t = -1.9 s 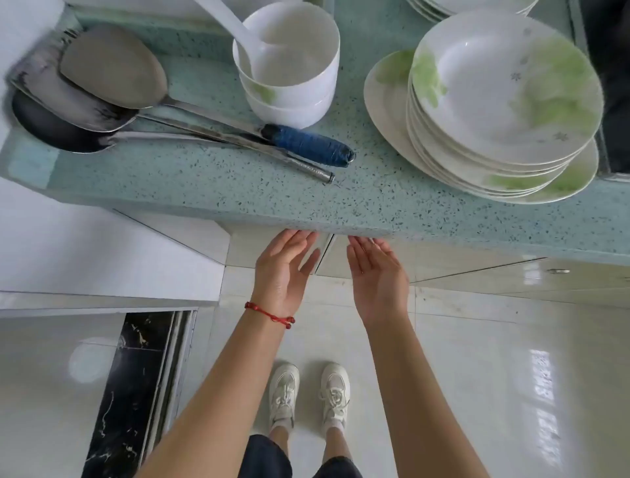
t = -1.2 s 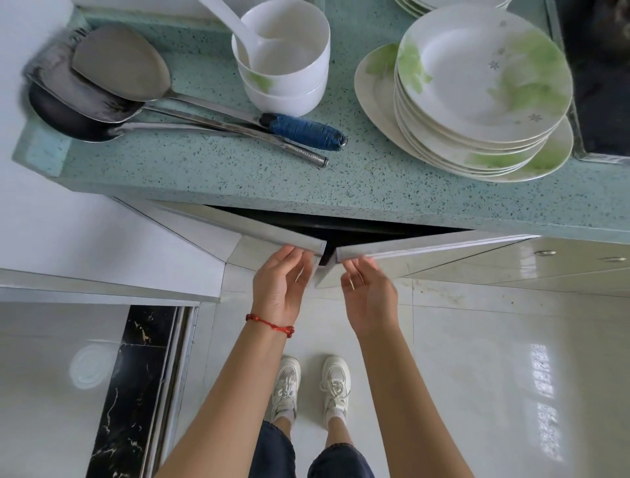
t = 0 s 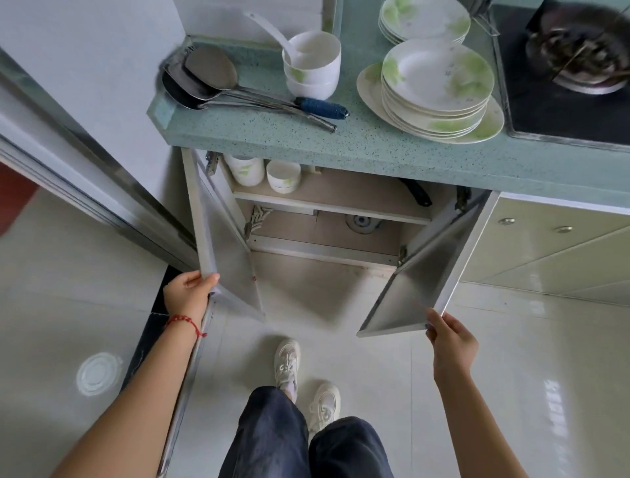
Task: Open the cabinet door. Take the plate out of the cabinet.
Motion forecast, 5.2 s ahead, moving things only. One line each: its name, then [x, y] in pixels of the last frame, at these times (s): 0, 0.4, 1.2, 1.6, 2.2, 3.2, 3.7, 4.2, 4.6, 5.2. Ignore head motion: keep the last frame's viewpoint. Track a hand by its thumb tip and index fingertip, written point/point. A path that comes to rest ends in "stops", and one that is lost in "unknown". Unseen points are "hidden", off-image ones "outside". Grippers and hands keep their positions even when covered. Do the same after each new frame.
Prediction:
cabinet door with frosted panel: [222, 239] [208, 246] [165, 257] stops
cabinet door with frosted panel: [433, 271] [438, 283] [428, 293] stops
blue and white floral plate: [363, 221] [363, 221] [363, 221] [363, 221] [363, 221] [363, 221] [360, 221] [360, 224] [352, 240] [327, 271]
left hand: [218, 274]/[211, 272] [188, 284]/[180, 280] [250, 298]/[241, 283] [324, 264]/[307, 267] [340, 259]/[338, 244] [348, 228]/[345, 219] [345, 217]/[345, 214] [345, 221]/[346, 218] [334, 237]/[336, 233] [309, 273]/[309, 269]
right hand: [426, 309]/[426, 320] [460, 327]/[460, 331] [390, 332]/[406, 313] [405, 292]/[413, 277] [389, 266]/[397, 257] [373, 235]/[378, 231] [375, 227]/[375, 226] [374, 230]/[373, 228] [368, 243]/[366, 239] [345, 269]/[343, 264]

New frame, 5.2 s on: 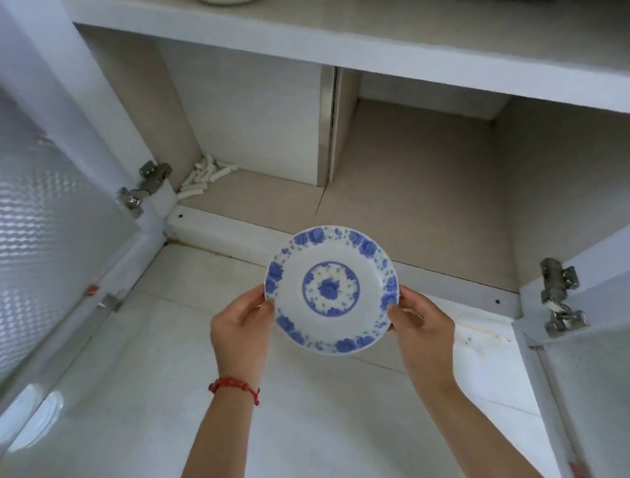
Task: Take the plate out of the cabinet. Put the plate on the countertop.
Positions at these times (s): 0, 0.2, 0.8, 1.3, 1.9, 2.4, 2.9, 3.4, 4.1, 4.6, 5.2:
blue and white floral plate: [332, 290] [273, 314] hidden hidden hidden hidden hidden hidden hidden hidden hidden
left hand: [277, 297]/[276, 283] [219, 333]/[218, 309] outside unknown
right hand: [388, 301]/[384, 285] [350, 323]/[342, 302] [370, 316]/[366, 252] unknown

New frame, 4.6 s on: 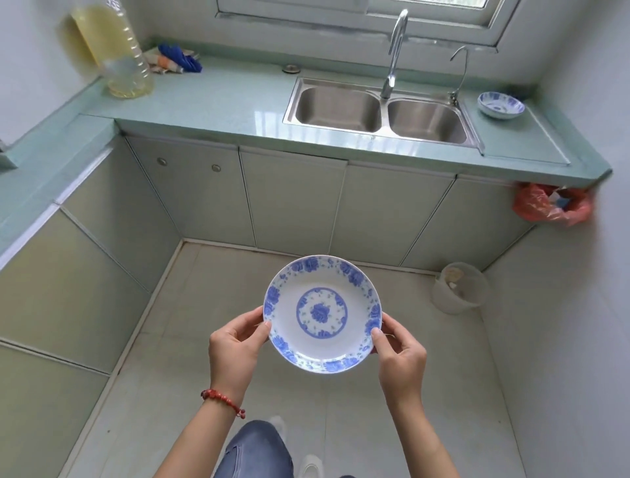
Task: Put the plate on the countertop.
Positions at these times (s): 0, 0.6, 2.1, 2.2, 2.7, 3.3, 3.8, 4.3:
blue and white floral plate: [322, 313] [296, 193] [28, 190] [0, 186] outside outside outside outside
left hand: [270, 323]/[269, 306] [259, 203]/[257, 191] [2, 230]/outside outside outside outside outside outside
right hand: [374, 330]/[374, 311] [334, 203]/[332, 185] [70, 169]/[52, 162] [48, 167]/[28, 158] outside outside outside outside

